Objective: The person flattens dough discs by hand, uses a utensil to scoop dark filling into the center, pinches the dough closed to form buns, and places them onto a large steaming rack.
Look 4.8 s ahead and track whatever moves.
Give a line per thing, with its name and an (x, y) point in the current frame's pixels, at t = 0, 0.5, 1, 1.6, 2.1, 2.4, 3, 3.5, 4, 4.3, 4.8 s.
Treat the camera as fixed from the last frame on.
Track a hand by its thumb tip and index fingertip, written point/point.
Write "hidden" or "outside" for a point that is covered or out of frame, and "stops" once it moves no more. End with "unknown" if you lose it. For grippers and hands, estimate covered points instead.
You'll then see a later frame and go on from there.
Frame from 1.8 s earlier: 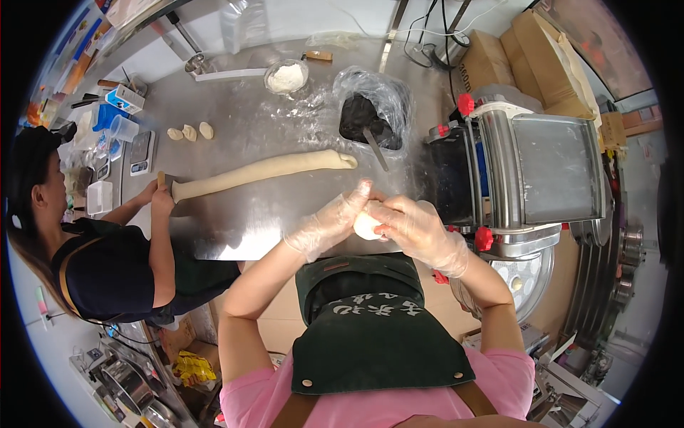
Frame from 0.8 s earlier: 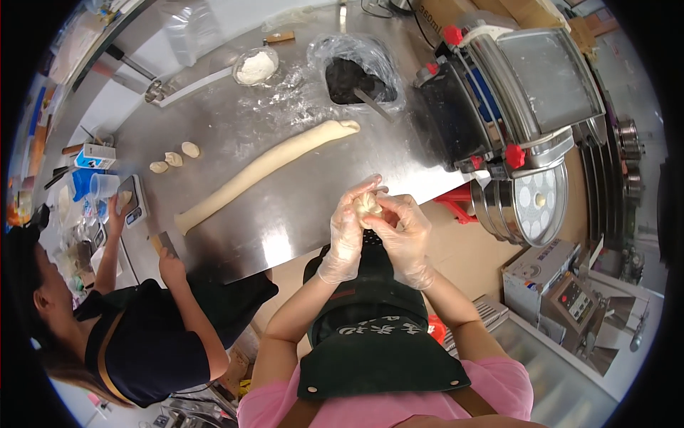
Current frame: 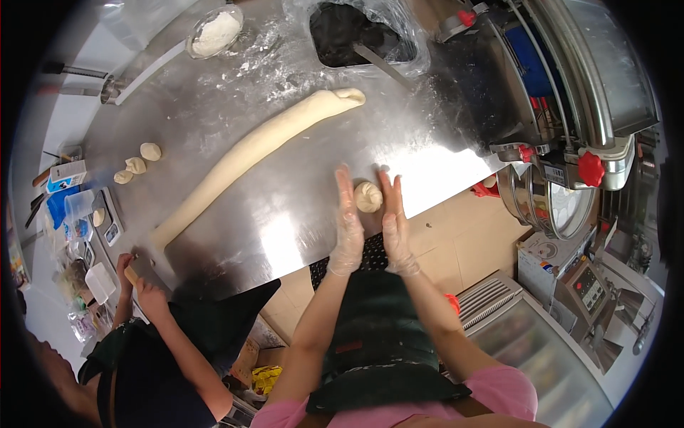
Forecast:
round filled dough bun: (368, 197) (380, 187) (374, 203) (558, 219) (581, 188) (578, 181) (579, 197) hidden hidden hidden hidden
pale dough piece: (151, 152) (151, 152) (151, 152) (151, 152) (151, 152) (151, 152) (151, 152) (163, 147) (306, 180) (310, 182) (316, 184)
left hand: (344, 211)/(339, 171) (350, 222)/(341, 184) (322, 234)/(310, 196) (404, 187)/(375, 159) (393, 185)/(380, 181) (362, 181)/(352, 185) (409, 185)/(394, 157) (181, 146)/(156, 139) (322, 189)/(305, 168) (372, 185)/(326, 145) (354, 186)/(319, 150)
right hand: (377, 215)/(391, 172) (403, 201)/(391, 165) (381, 209)/(379, 181) (480, 212)/(489, 196) (546, 190)/(556, 186) (545, 188)/(557, 183) (440, 225)/(439, 213) (367, 230)/(367, 215) (383, 214)/(381, 200) (405, 211)/(403, 196) (384, 188)/(376, 172)

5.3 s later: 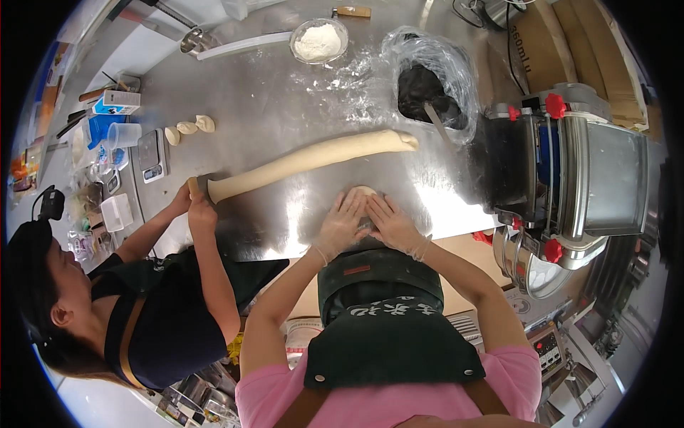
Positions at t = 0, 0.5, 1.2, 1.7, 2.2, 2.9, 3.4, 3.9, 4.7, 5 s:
pale dough piece: (363, 198) (360, 201) (387, 153) (397, 119) (404, 124) (401, 114) (410, 113) (406, 120) (404, 130) (409, 134)
flat metal filling spatula: (439, 126) (439, 126) (438, 130) (442, 115) (440, 127) (446, 109) (430, 125) (431, 137) (450, 136) (453, 111)
left hand: (367, 231)/(364, 198) (347, 201)/(338, 184) (386, 154)/(387, 143) (398, 122)/(396, 114) (406, 126)/(405, 119) (389, 106)/(399, 105) (399, 106)/(406, 99) (412, 124)/(402, 101) (405, 133)/(402, 111) (400, 123)/(406, 115)
right hand: (373, 235)/(369, 207) (363, 193)/(364, 187) (442, 142)/(449, 140) (454, 132)/(448, 116) (444, 129)/(438, 131) (455, 133)/(453, 116) (450, 157)/(440, 132) (440, 165)/(437, 144) (458, 158)/(448, 143) (461, 134)/(461, 115)

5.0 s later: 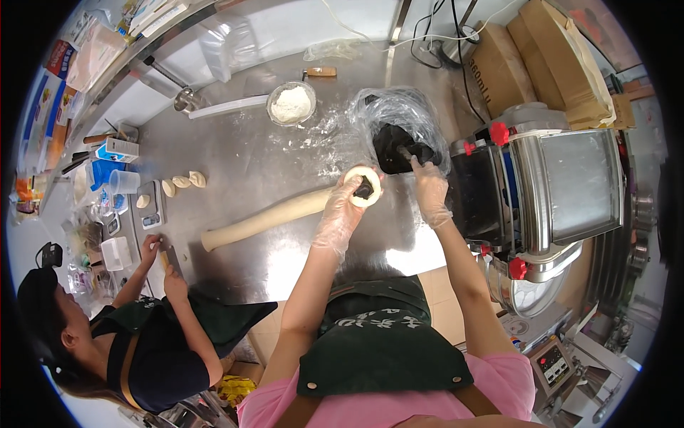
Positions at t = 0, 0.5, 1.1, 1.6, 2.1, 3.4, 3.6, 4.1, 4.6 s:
pale dough piece: (362, 186) (364, 199) (364, 210) (368, 215) (368, 221) (363, 215) (364, 215) (370, 215) (369, 210)
left hand: (357, 176)/(363, 168) (368, 196)/(369, 180) (372, 213)/(368, 188) (375, 217)/(375, 193) (377, 220)/(377, 198) (371, 218)/(363, 193) (368, 216)/(362, 192) (373, 219)/(375, 195) (370, 214)/(370, 189)
right hand: (420, 176)/(419, 159) (378, 216)/(379, 205) (379, 225)/(385, 210) (387, 229)/(384, 220) (385, 229)/(387, 214) (374, 231)/(379, 220) (373, 230)/(379, 208) (377, 226)/(380, 212) (378, 222)/(381, 212)

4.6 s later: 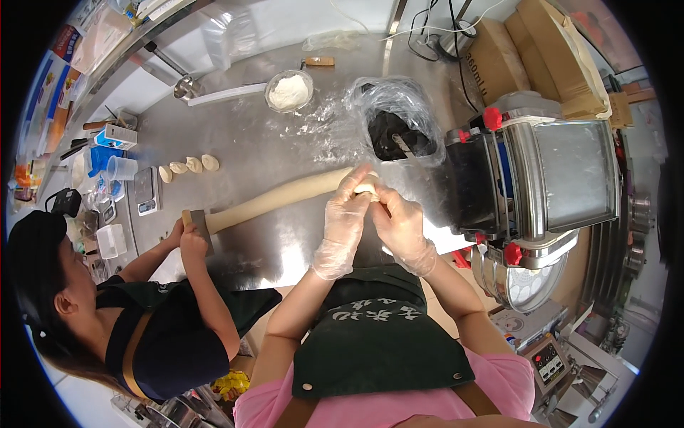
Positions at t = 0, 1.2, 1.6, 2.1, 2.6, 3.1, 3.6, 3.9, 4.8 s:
pale dough piece: (366, 190) (378, 200) (373, 200) (372, 201) (363, 232) (378, 225) (377, 234) (382, 220) (418, 236)
left hand: (367, 195)/(367, 170) (373, 200)/(373, 168) (341, 178)/(376, 178) (349, 177)/(383, 180) (391, 199)/(390, 201) (360, 192)/(393, 201) (369, 194)/(399, 213) (353, 211)/(390, 189) (392, 217)/(432, 207)
right hand: (374, 203)/(377, 193) (378, 205)/(382, 196) (378, 209)/(384, 193) (380, 204)/(381, 191) (383, 242)/(375, 236) (383, 241)/(375, 229) (389, 242)/(383, 236) (385, 226)/(392, 212) (419, 247)/(424, 231)

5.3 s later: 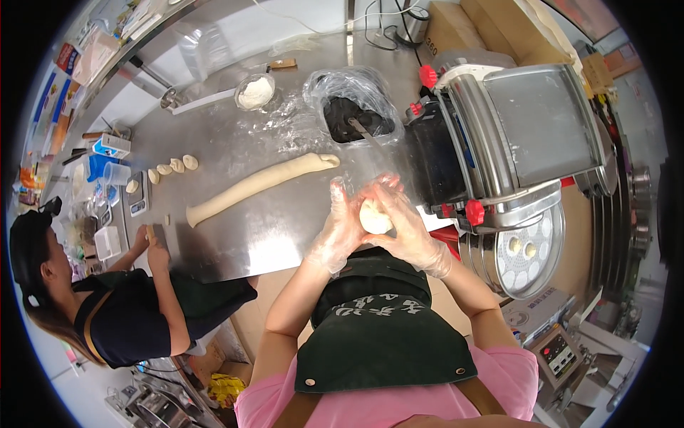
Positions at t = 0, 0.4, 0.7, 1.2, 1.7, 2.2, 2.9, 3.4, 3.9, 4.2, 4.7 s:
pale dough piece: (375, 216) (364, 245) (369, 267) (436, 272) (502, 260) (519, 225) hidden hidden hidden hidden hidden
pale dough piece: (154, 177) (154, 177) (154, 177) (154, 177) (154, 177) (154, 177) (154, 177) (154, 177) (162, 176) (158, 180) (296, 215)
left hand: (329, 182)/(388, 177) (346, 221)/(373, 208) (341, 230)/(388, 227) (422, 238)/(450, 247) (495, 237)/(493, 243) (436, 246)/(433, 251) (366, 255)/(361, 250) (215, 179)/(204, 178) (170, 184)/(160, 169) (170, 184)/(165, 183) (311, 225)/(300, 210)
right hand: (368, 240)/(372, 188) (353, 275)/(387, 210) (355, 278)/(379, 233) (438, 292)/(467, 262) (496, 267)/(507, 252) (507, 226)/(517, 217) (443, 280)/(441, 274) (311, 242)/(310, 233) (308, 245)/(310, 236) (299, 242)/(301, 233) (338, 235)/(338, 230)

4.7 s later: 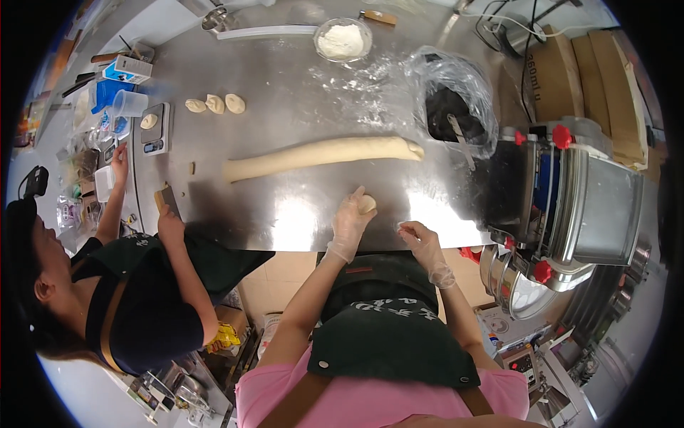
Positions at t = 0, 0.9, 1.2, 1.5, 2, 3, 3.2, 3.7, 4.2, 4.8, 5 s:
pale dough piece: (367, 203) (366, 206) (365, 206) (363, 206) (365, 213) (419, 142) (420, 143) (408, 137) (438, 126) (435, 131) (432, 132)
flat metal filling spatula: (461, 141) (461, 141) (461, 141) (461, 141) (461, 141) (458, 116) (453, 116) (441, 135) (450, 137) (447, 152) (444, 155)
left hand: (375, 213)/(364, 192) (355, 223)/(354, 194) (361, 239)/(366, 208) (358, 228)/(365, 203) (366, 219)/(365, 189) (420, 147)/(418, 137) (421, 148)/(418, 137) (400, 140)/(405, 135) (416, 114)/(429, 115) (428, 128)/(424, 117) (426, 132)/(424, 122)
right hand: (403, 234)/(402, 226) (383, 235)/(382, 213) (369, 243)/(368, 214) (374, 229)/(373, 211) (365, 219)/(374, 211) (466, 135)/(464, 119) (461, 130)/(457, 123) (447, 145)/(442, 139) (459, 165)/(457, 145) (453, 179)/(451, 158) (452, 184)/(449, 163)

